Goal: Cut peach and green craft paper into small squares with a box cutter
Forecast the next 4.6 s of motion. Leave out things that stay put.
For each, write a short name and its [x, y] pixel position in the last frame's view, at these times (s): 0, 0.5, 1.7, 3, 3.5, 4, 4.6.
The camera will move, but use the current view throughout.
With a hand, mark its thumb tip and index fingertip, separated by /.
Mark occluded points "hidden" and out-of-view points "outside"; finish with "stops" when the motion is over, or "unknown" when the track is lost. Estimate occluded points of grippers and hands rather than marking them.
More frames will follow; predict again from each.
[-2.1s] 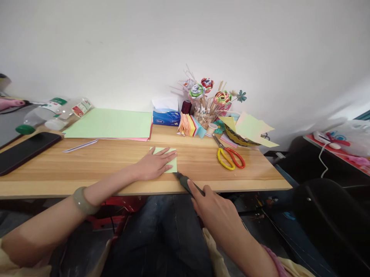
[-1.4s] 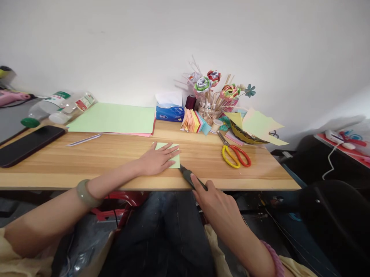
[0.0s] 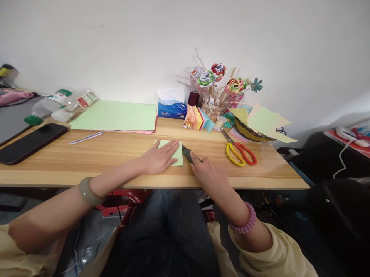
dark green box cutter: [190, 155] [205, 149] [203, 176] [191, 179] [190, 177] [191, 178] [192, 173]
right hand: [193, 165]/[193, 153] [209, 162]/[209, 149] [212, 191]/[207, 173] [201, 197]/[196, 179] [199, 194]/[194, 177] [199, 194]/[195, 177] [197, 187]/[194, 171]

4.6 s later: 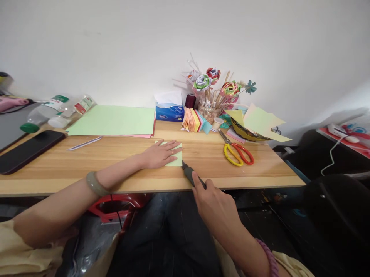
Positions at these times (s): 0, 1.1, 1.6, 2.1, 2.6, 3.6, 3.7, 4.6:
dark green box cutter: [191, 175] [189, 151] [203, 160] [195, 185] [194, 182] [194, 179] stops
left hand: [176, 158]/[183, 149] [177, 158]/[179, 144] [173, 166]/[175, 153] [169, 153]/[179, 143] [170, 152]/[177, 147] [170, 154]/[173, 148] [171, 156]/[173, 148] [158, 142]/[159, 141]
right hand: [197, 189]/[194, 173] [191, 161]/[193, 151] [208, 171]/[206, 158] [207, 202]/[200, 184] [205, 198]/[198, 180] [201, 193]/[197, 176] stops

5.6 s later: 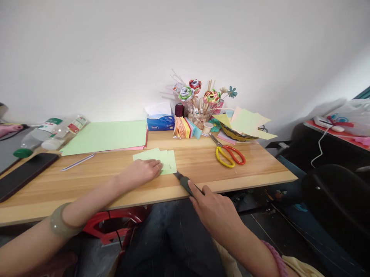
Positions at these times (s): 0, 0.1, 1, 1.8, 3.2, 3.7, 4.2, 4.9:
dark green box cutter: [186, 183] [186, 183] [187, 183] [186, 177] [202, 157] stops
small stack of green paper squares: hidden hidden [162, 162] [161, 162] [157, 163] [156, 159] [150, 151] [155, 153]
green paper piece: hidden hidden hidden hidden hidden hidden [159, 166] [161, 180]
right hand: [194, 199]/[189, 181] [194, 198]/[189, 181] [194, 197]/[190, 180] [192, 190]/[189, 174] unknown

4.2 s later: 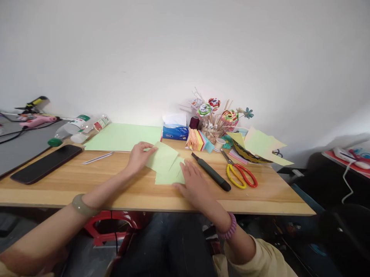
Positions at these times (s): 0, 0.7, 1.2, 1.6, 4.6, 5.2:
green paper piece: [171, 175] [172, 189] [182, 200] [181, 191] [182, 190] [184, 189]
left hand: [156, 147]/[153, 148] [163, 174]/[163, 161] [162, 207]/[177, 205] [170, 191]/[169, 183] [171, 194]/[179, 193] [180, 199]/[186, 194]
right hand: [176, 181]/[179, 163] [188, 196]/[173, 192] [199, 209]/[185, 203] [195, 193]/[196, 185] unknown

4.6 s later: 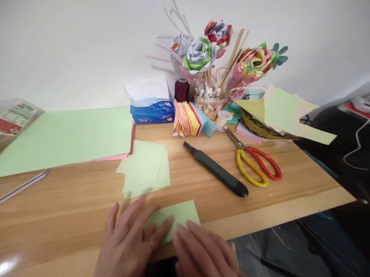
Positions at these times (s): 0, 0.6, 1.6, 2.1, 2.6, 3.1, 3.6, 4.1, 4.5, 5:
dark green box cutter: [218, 170] [218, 170] [218, 170] [207, 164] [206, 162] [236, 270] [219, 262] [217, 260] [221, 257] [215, 246]
green paper piece: [173, 220] [175, 229] [165, 250] [166, 221] [172, 203] [178, 205] [179, 207] stops
left hand: [156, 228]/[170, 222] [169, 250]/[180, 229] outside [163, 246]/[158, 245] [179, 217]/[186, 195] [184, 205]/[186, 187] [183, 206]/[186, 185] [187, 213]/[189, 187] [188, 217]/[189, 187] [180, 209]/[188, 190]

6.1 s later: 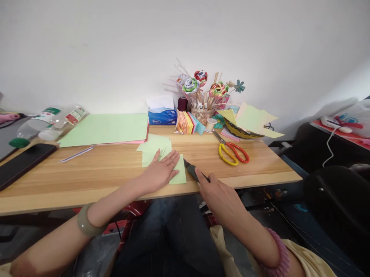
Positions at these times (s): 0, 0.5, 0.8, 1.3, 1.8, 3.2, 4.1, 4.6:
dark green box cutter: [194, 172] [198, 162] [209, 155] [208, 151] [217, 159] stops
green paper piece: [177, 170] [178, 170] [190, 153] [188, 149] stops
green paper piece: hidden hidden hidden [158, 146] [171, 169] [168, 175] [169, 181] [169, 180]
left hand: [178, 170]/[181, 158] [179, 169]/[181, 157] [190, 152]/[188, 142] [159, 154]/[159, 149] [156, 171]/[169, 172] [154, 178]/[152, 189] [153, 189]/[153, 182] [150, 185]/[153, 181]
right hand: [204, 186]/[197, 169] [204, 173]/[201, 159] [214, 168]/[213, 155] [213, 160]/[210, 149] [193, 175]/[190, 157] [183, 172]/[185, 161] [184, 179]/[180, 176] [186, 177]/[181, 176]

